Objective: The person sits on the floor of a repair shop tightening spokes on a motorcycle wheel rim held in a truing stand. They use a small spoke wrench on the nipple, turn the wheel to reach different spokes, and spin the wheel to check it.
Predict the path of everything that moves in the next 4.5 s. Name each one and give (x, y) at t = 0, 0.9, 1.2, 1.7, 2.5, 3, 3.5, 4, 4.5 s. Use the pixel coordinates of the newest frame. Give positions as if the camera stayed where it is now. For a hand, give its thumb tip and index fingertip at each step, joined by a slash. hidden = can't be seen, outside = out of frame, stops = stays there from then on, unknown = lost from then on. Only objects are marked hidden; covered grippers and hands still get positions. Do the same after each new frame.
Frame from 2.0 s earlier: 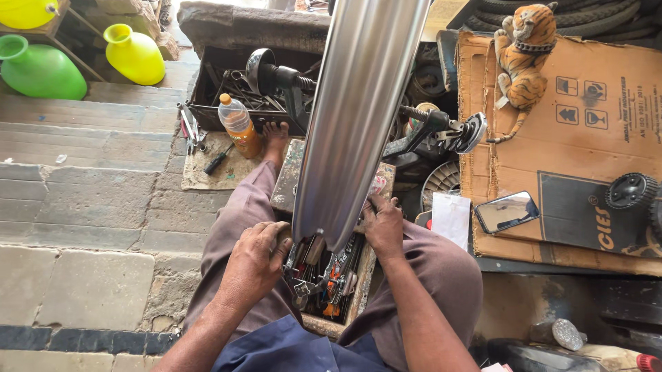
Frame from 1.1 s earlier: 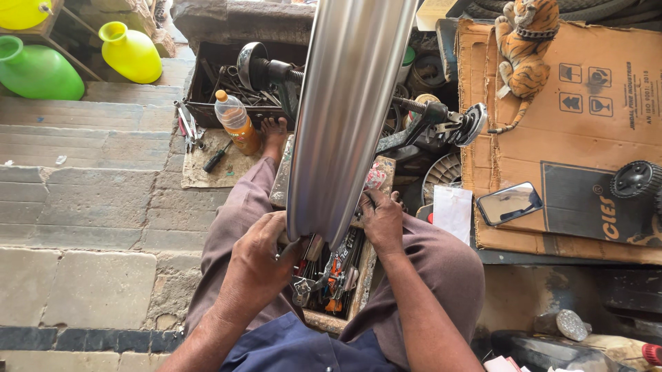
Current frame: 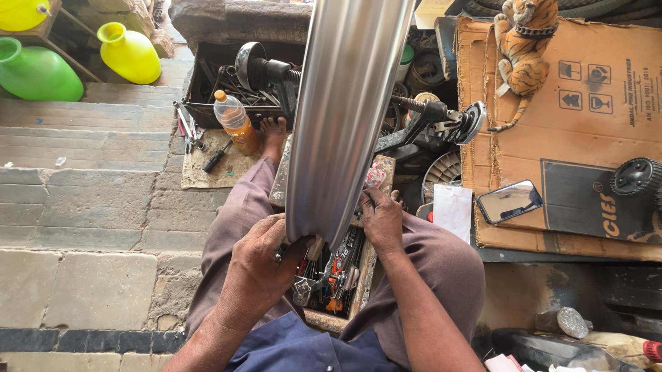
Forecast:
chrome spoked motorcycle wheel rim: (340, 109) (339, 112) (337, 119) (335, 124) (322, 114) (303, 99) (288, 86) (308, 90) (293, 88)
small metal spoke wrench: (368, 197) (367, 198) (367, 201) (365, 200) (354, 195) (350, 196) (347, 197) (319, 233) (337, 207)
left hand: (308, 241)/(306, 223) (302, 241)/(303, 226) (304, 246)/(301, 233) (308, 247)/(282, 188) (295, 246)/(296, 237) (280, 250)/(282, 239) (266, 246)/(265, 230) (242, 202)/(246, 199) (262, 238)/(265, 230)
right hand: (359, 193)/(359, 194) (356, 194)/(357, 195) (356, 197)/(356, 198) (355, 196)/(358, 196) (351, 197)/(355, 199) (350, 198)/(354, 197) (329, 214)/(330, 212) (318, 227)/(326, 234) (324, 234)/(328, 232)

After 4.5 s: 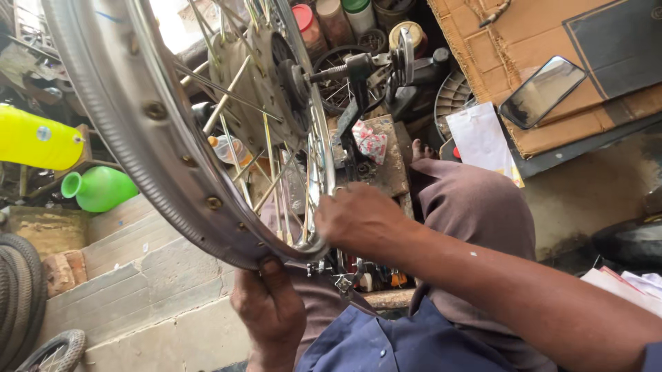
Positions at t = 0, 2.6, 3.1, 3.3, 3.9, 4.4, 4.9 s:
chrome spoked motorcycle wheel rim: (222, 109) hidden (250, 139) (244, 137) (290, 83) (298, 66) (298, 66)
small metal spoke wrench: (336, 191) hidden hidden hidden (415, 140) (407, 72) outside
right hand: (336, 223)/(339, 219) (347, 225)/(355, 219) (347, 160)/(345, 160) (352, 189)/(346, 185) (392, 134)/(390, 138) (331, 78)/(333, 48) (358, 2)/outside

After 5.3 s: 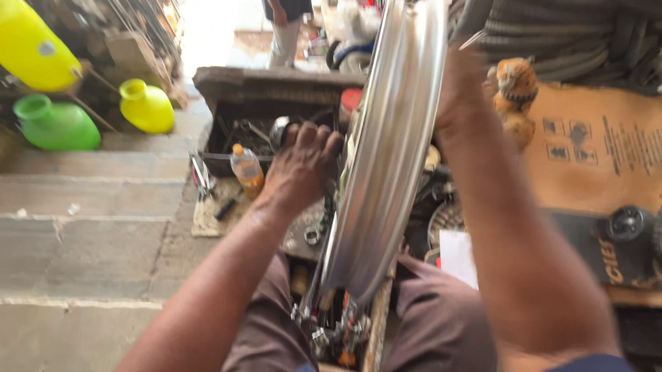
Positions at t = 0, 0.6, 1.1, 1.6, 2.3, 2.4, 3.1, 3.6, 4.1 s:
chrome spoked motorcycle wheel rim: (388, 150) (412, 134) (412, 134) (412, 134) (412, 134) (412, 134) (412, 134) (327, 156) (328, 155)
small metal spoke wrench: (471, 41) hidden hidden hidden (385, 240) (386, 238) (360, 242) (357, 243) (353, 243)
left hand: (329, 166)/(337, 141) (343, 145)/(354, 114) (308, 200)/(318, 168) (267, 273)/(268, 258) (249, 301)/(232, 290) (246, 306)/(230, 300) (270, 305)/(261, 298) (288, 301)/(277, 292) (292, 300)/(279, 290)
right hand: (383, 72)/(375, 49) (420, 279)/(420, 270) (405, 273)/(408, 261) (411, 263)/(412, 250) (387, 246)/(386, 240) (383, 244)/(382, 239) (361, 247)/(367, 246) (357, 248)/(363, 249) (355, 246)/(362, 248)

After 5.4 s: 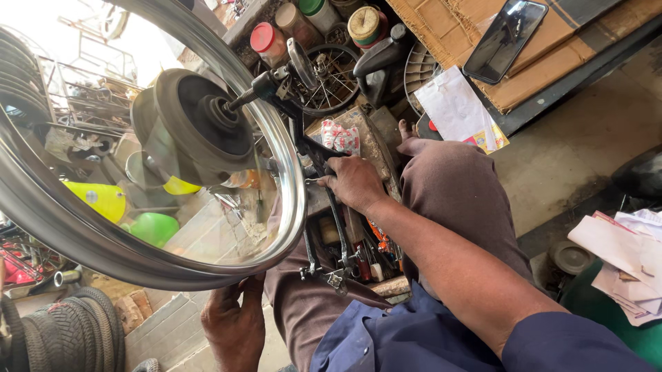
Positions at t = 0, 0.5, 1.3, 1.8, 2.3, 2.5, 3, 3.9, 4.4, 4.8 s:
left hand: (258, 273)/(249, 262) (256, 274)/(250, 264) (257, 274)/(241, 261) (264, 277)/(230, 257) (265, 271)/(245, 259) (278, 269)/(252, 253) (274, 266)/(249, 249) (243, 274)/(238, 264) (231, 282)/(232, 272) (201, 287)/(200, 270)

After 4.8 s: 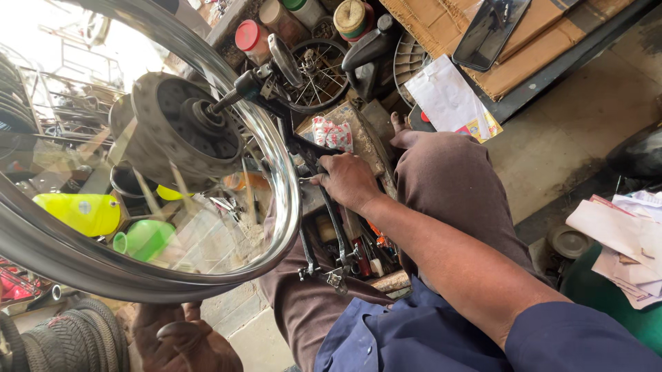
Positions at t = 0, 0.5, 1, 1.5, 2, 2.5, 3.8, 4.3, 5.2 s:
left hand: (196, 295)/(195, 278) (197, 294)/(188, 280) (193, 295)/(188, 281) (195, 294)/(191, 279) (198, 294)/(192, 278) (200, 294)/(192, 279) (245, 276)/(235, 269) (267, 270)/(270, 262) (258, 216)/(268, 196)
right hand: (308, 180)/(325, 174) (309, 181)/(325, 176) (308, 181)/(326, 175) (309, 181)/(326, 177) (308, 181)/(327, 177) (309, 182)/(325, 178) (309, 179)/(325, 171) (311, 180)/(324, 177) (326, 173)/(325, 168)

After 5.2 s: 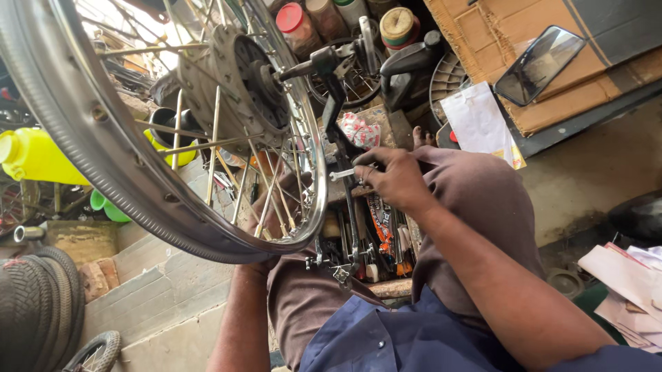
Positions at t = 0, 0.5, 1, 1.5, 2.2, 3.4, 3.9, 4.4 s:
small metal spoke wrench: (343, 174) (347, 177) (339, 160) (332, 160) stops
left hand: (281, 197)/(292, 179) (295, 194)/(304, 182) (160, 229)/(166, 223) (273, 241)/(261, 234) (300, 248)/(271, 232) (295, 248)/(272, 228) (293, 250)/(271, 229) (289, 249)/(274, 235)
right hand: (356, 170)/(355, 164) (362, 176)/(360, 172) (350, 163)/(352, 156) (343, 164)/(346, 163) stops

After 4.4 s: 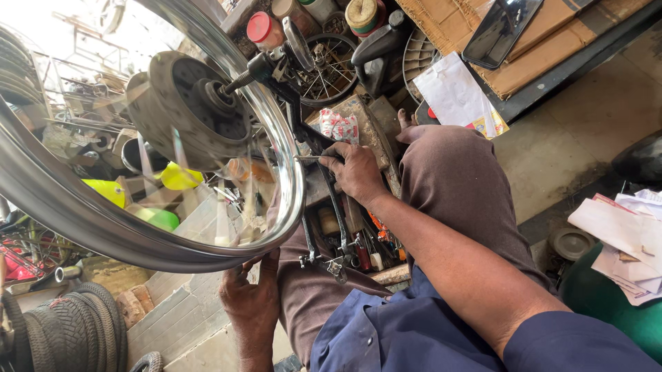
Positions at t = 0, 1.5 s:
left hand: (273, 249)/(258, 238) (188, 283)/(175, 256)

